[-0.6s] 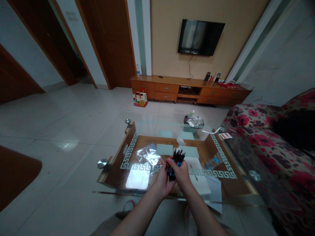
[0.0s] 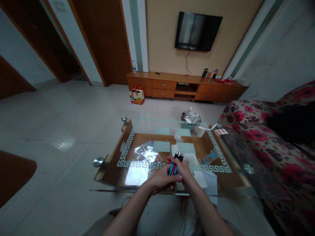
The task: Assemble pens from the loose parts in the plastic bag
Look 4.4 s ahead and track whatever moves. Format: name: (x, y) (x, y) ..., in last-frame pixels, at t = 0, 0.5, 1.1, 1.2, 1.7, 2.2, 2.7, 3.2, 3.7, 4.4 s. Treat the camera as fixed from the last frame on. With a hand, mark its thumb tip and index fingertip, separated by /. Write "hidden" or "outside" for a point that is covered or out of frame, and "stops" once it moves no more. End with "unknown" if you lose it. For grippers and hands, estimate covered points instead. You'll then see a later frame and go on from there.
bunch of blue and red pens: (175, 165) (126, 146) (119, 150) (119, 150) (120, 152) (124, 155) stops
red pen: hidden hidden hidden hidden hidden hidden (138, 150) (170, 164) (168, 167) (167, 166)
left hand: (182, 176)/(179, 172) (125, 155)/(124, 152) (121, 153)/(112, 151) (122, 153)/(112, 152) (114, 154)/(113, 154) (118, 156)/(117, 160) (140, 150)/(138, 151) (168, 167)/(170, 166) (166, 169)/(167, 168) (164, 168)/(165, 167)
right hand: (173, 157)/(169, 158) (169, 167)/(167, 165) (169, 167)/(167, 166) (169, 167)/(166, 166) (171, 171)/(169, 168) (173, 171)/(170, 168) (173, 169)/(171, 167) (179, 163)/(177, 170) (176, 164)/(174, 173) (174, 166)/(172, 168)

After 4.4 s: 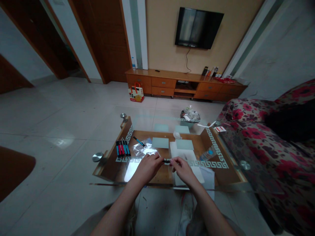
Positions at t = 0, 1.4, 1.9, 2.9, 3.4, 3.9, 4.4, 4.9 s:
right hand: (171, 160)/(170, 162) (183, 163)/(180, 157) (170, 161)/(168, 164) (170, 160)/(169, 160) (168, 159)/(168, 162) (168, 162)/(166, 165) (166, 162)/(165, 160) (167, 162)/(166, 160)

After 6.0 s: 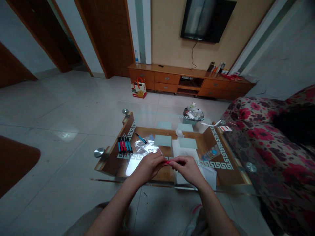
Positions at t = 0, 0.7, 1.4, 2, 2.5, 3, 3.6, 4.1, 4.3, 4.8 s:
red pen: (166, 162) (159, 157) (155, 154) (156, 155) (156, 155) (160, 155) (166, 158) (166, 160) (166, 159) (165, 156)
black rubber pen grip: (171, 162) (182, 156) (189, 155) (186, 159) (186, 160) hidden hidden hidden hidden hidden
left hand: (166, 164)/(167, 164) (159, 159)/(160, 159) (154, 156)/(156, 155) (155, 156)/(156, 156) (155, 157)/(158, 156) (158, 157)/(164, 154) (162, 160)/(165, 158) (162, 158)/(164, 159) (162, 159)/(165, 160) (162, 157)/(164, 157)
right hand: (171, 163)/(169, 164) (182, 157)/(180, 157) (189, 157)/(187, 156) (188, 161)/(184, 158) (189, 163)/(184, 158) (184, 150)/(180, 149) (174, 156)/(172, 167) (172, 162)/(172, 161) (171, 162)/(172, 158) (175, 156)/(174, 160)

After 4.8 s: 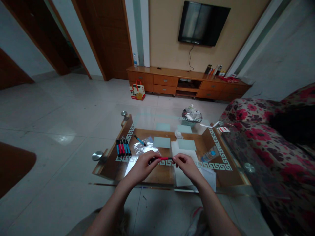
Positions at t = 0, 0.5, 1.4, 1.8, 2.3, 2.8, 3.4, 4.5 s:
black pen front barrel: hidden hidden (171, 158) (170, 159) (175, 154) (180, 151) (181, 158) hidden
left hand: (161, 159)/(163, 159) (161, 161)/(164, 157) (161, 163)/(167, 157) (163, 166)/(168, 158) (162, 165)/(167, 159) (160, 162)/(166, 157) stops
right hand: (174, 158)/(173, 162) (174, 158)/(173, 159) (175, 159)/(175, 156) (174, 160)/(174, 156) (179, 153)/(179, 151) (184, 152)/(184, 151) (184, 161)/(180, 159) (175, 158)/(171, 153)

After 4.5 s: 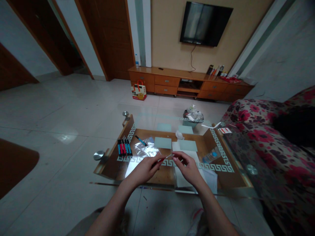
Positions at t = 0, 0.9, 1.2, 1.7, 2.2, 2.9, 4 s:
red pen: (161, 160) (160, 159) (157, 158) (155, 155) (156, 156) (159, 163) (157, 157)
thin pen refill: (169, 156) (168, 157) (167, 154) (163, 151) (164, 152) hidden hidden
left hand: (161, 163)/(167, 156) (159, 164)/(166, 157) (158, 161)/(164, 156) (156, 157)/(162, 152) (156, 158)/(162, 154) (159, 165)/(165, 161) (153, 161)/(160, 157)
right hand: (176, 158)/(172, 154) (174, 159)/(171, 154) (178, 156)/(175, 150) (165, 167)/(164, 160) (170, 159)/(169, 154) (177, 165)/(176, 167) (169, 165)/(168, 164)

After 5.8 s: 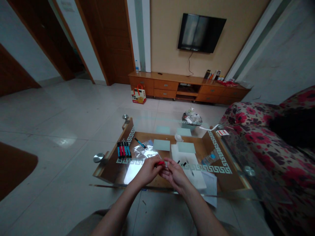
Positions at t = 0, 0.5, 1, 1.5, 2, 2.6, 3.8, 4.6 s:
red pen: (160, 163) (156, 158) (155, 156) (153, 157) (155, 159) stops
thin pen refill: (166, 167) (163, 161) (162, 160) (162, 162) (162, 167) (164, 168) (161, 167) (160, 171)
left hand: (161, 166)/(164, 167) (156, 159)/(157, 161) (156, 159)/(157, 158) (151, 160)/(152, 157) (153, 160)/(154, 159) (145, 171)/(149, 161) (150, 176)/(157, 164) (149, 178)/(154, 165)
right hand: (166, 162)/(166, 160) (168, 162)/(169, 163) (168, 167)/(164, 162) (170, 167)/(166, 164) (171, 168)/(166, 169) (171, 172)/(168, 175) (169, 176)/(162, 172) (168, 177)/(163, 173)

